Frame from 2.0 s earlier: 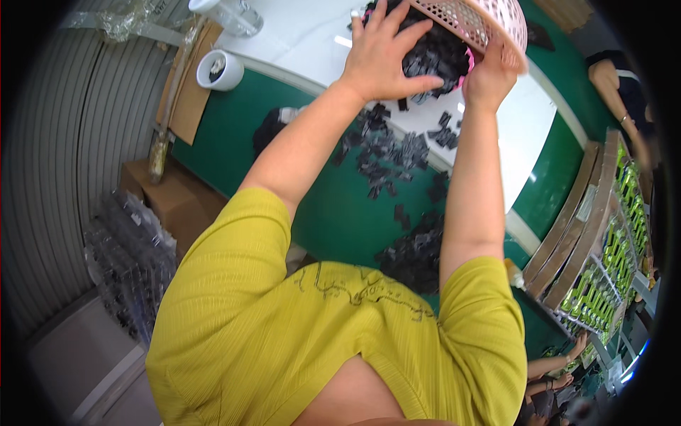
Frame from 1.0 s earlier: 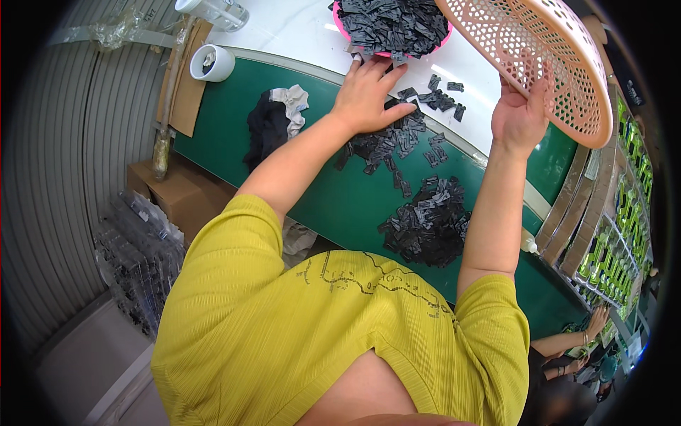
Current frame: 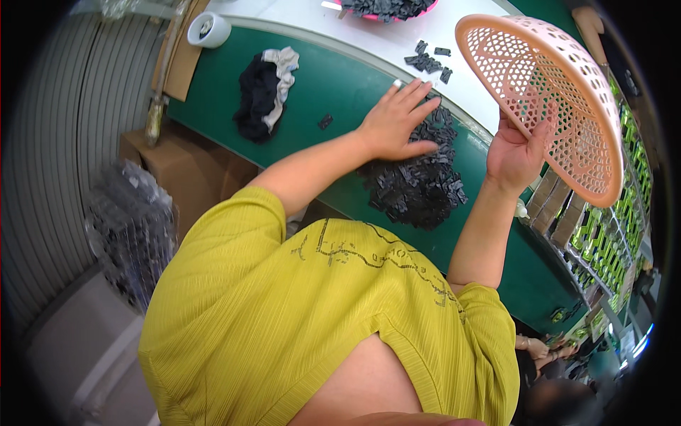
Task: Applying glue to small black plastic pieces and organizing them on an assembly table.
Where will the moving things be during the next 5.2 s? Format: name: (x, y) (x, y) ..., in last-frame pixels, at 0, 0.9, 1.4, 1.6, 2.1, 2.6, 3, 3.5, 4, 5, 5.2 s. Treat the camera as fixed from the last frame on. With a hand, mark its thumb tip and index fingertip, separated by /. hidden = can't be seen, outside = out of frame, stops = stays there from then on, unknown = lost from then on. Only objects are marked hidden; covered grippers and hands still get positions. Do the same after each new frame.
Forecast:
light pink perforated basket: (545, 101) (383, 63) (333, 107) (280, 159) stops
loose batch of black plastic pieces: (431, 130) (399, 176) hidden hidden hidden hidden hidden hidden hidden hidden hidden
left hand: (431, 146)/(432, 100) (412, 181)/(390, 148) (317, 252)/(314, 252) (297, 274)/(295, 274) (272, 267)/(269, 268) (276, 245)/(275, 243) (263, 238)/(258, 235) (271, 233)/(273, 234) (264, 249)/(265, 250) (322, 91)/(314, 90) (317, 156)/(301, 139)
right hand: (549, 123)/(549, 98) (432, 106)/(424, 88) (399, 121)/(428, 96) (340, 217)/(337, 199) (329, 245)/(330, 237) (275, 246)/(273, 242) (272, 240)/(269, 231) (267, 232)/(272, 228) (264, 245)/(263, 247) (335, 95)/(336, 83) (320, 128)/(324, 114)

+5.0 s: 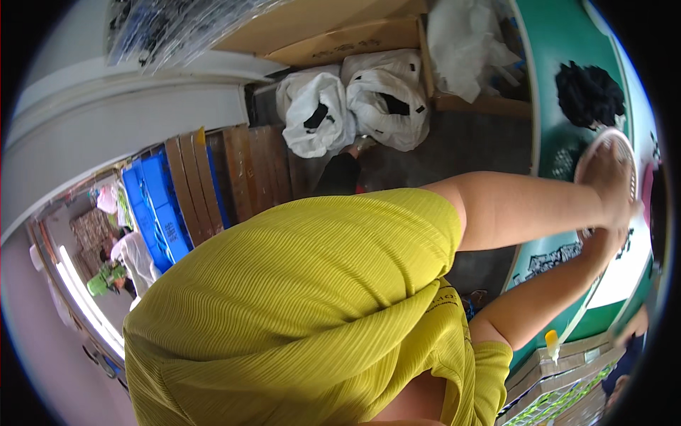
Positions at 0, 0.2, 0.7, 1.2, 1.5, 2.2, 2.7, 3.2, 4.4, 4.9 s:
handful of black plastic pieces: hidden hidden hidden hidden hidden (319, 114) (312, 123) (344, 84) hidden hidden
left hand: (629, 195)/(616, 169) (621, 244)/(627, 218) (314, 128)/(313, 126) (317, 112)/(309, 109) (314, 99)/(308, 98) (316, 112)/(317, 116) (310, 123)/(306, 122) (350, 95)/(337, 80) (401, 115)/(401, 113) (410, 73)/(411, 71)
right hand: (619, 196)/(619, 185) (613, 206)/(616, 200) (422, 115)/(426, 119) (317, 132)/(316, 128) (319, 110)/(323, 104) (320, 113)/(327, 109) (320, 120)/(314, 119) (363, 87)/(351, 74) (605, 246)/(606, 230) (381, 144)/(381, 145)

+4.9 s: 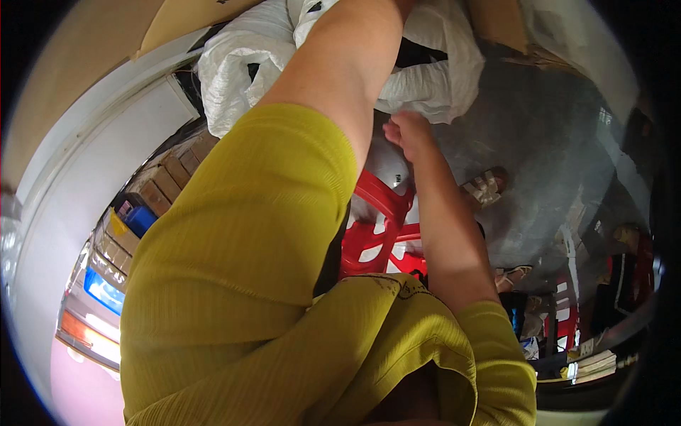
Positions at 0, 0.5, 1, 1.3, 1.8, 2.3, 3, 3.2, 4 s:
white woven sack: (243, 69) (243, 69) (260, 88) (259, 89) (243, 83) (181, 191) stops
handful of black plastic pieces: hidden hidden hidden hidden hidden (264, 100) (211, 160) (111, 371) hidden
left hand: outside (413, 20)/(407, 8) (254, 69)/(247, 60) (278, 76)/(272, 66) (275, 70)/(272, 69) (255, 95)/(256, 93) (219, 171)/(205, 158) outside/(98, 417) unknown
right hand: (392, 113)/(393, 113) (385, 101)/(385, 103) (279, 86)/(286, 77) (283, 82)/(288, 77) (293, 71)/(293, 71) (270, 85)/(265, 88) (239, 135)/(215, 126) outside/(52, 227) unknown

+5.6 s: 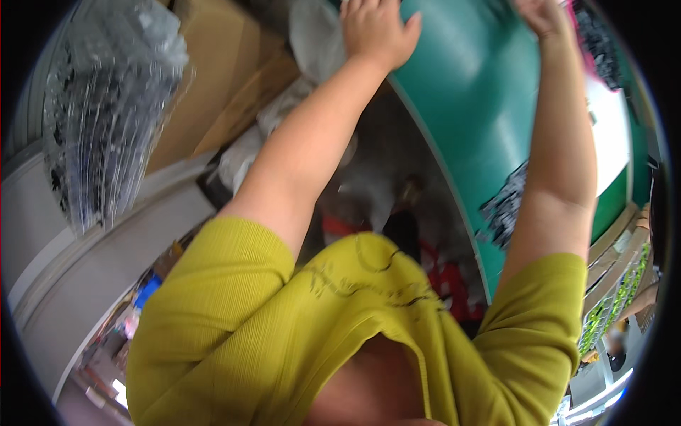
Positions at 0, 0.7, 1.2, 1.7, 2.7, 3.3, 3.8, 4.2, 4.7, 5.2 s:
red plastic stool: (346, 222) (341, 243) (346, 238) hidden hidden hidden hidden hidden hidden hidden
right hand: outside (329, 275)/(336, 268) (326, 261)/(327, 256) (383, 238)/(386, 232) (447, 266)/(459, 255) (466, 270)/(465, 260) (477, 267)/(479, 256) (474, 266)/(475, 254) (501, 252)/(500, 237) (579, 146)/(591, 148)

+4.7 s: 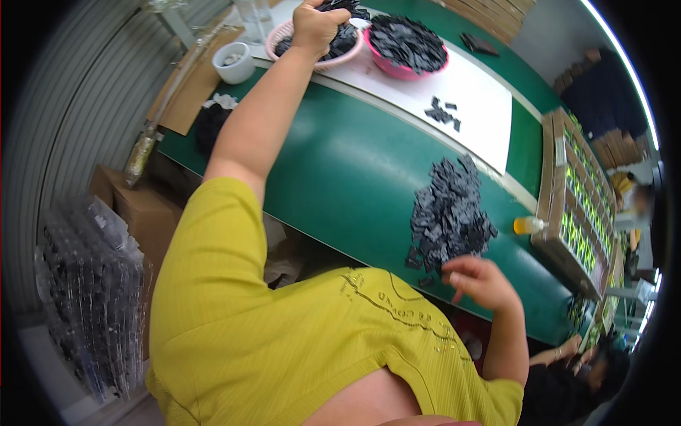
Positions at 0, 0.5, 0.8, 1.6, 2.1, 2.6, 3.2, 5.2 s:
amber glue squeeze bottle: (529, 226) (529, 226) (529, 226) (529, 226) (529, 226) (534, 226) (541, 212) (525, 228)
handful of black plastic pieces: (343, 9) (390, 121) (401, 148) (388, 149) (374, 160) (382, 157) stops
small cluster of black plastic pieces: (443, 113) (443, 113) (439, 109) (495, 143) stops
small black plastic piece: hidden hidden hidden hidden hidden (414, 144) (502, 208) (488, 219)
left hand: (346, 14)/outside (384, 137)/(395, 125) (392, 163)/(403, 153) (409, 179)/(413, 162) (404, 146)/(412, 136) (401, 140)/(392, 125) (487, 208)/(487, 198) (478, 226)/(478, 221)
right hand: (451, 279)/(445, 268) (459, 138)/(471, 127) (422, 105)/(427, 92) (501, 213)/(507, 200) (519, 237)/(533, 233) (522, 219)/(524, 216) (549, 215)/(545, 204) (517, 221)/(526, 220)

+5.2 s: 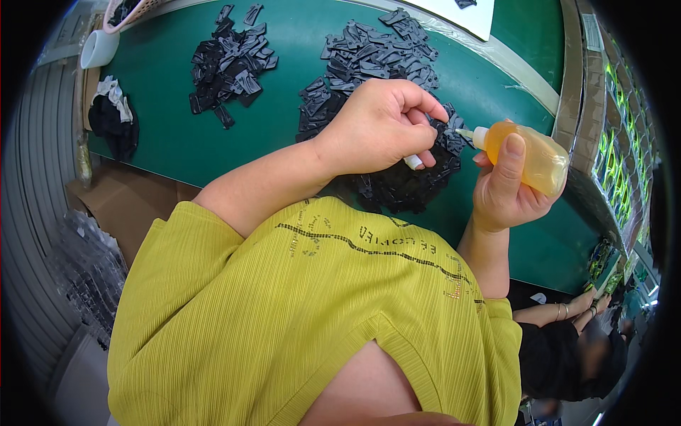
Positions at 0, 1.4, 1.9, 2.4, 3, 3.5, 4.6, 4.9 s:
amber glue squeeze bottle: (524, 155) (511, 161) (507, 158) (567, 166) (555, 167) (553, 165) (527, 159) (534, 164)
small black plastic piece: (439, 127) (434, 125) (433, 125) outside outside outside hidden hidden
small black plastic piece: hidden hidden hidden hidden (267, 10) (449, 112) (439, 121) (437, 121)
left hand: (435, 132)/(439, 122) (434, 123)/(436, 114) (434, 124)/(436, 115) outside (265, 14)/(249, 10) (446, 116)/(431, 106) (436, 122)/(439, 115) (435, 122)/(439, 115)
right hand: (508, 135)/(532, 134) (494, 146)/(517, 137) (489, 141)/(512, 135) (563, 141)/(553, 131) (557, 131)/(543, 124) (554, 133)/(543, 126) (511, 126)/(528, 126) (521, 129)/(532, 127)

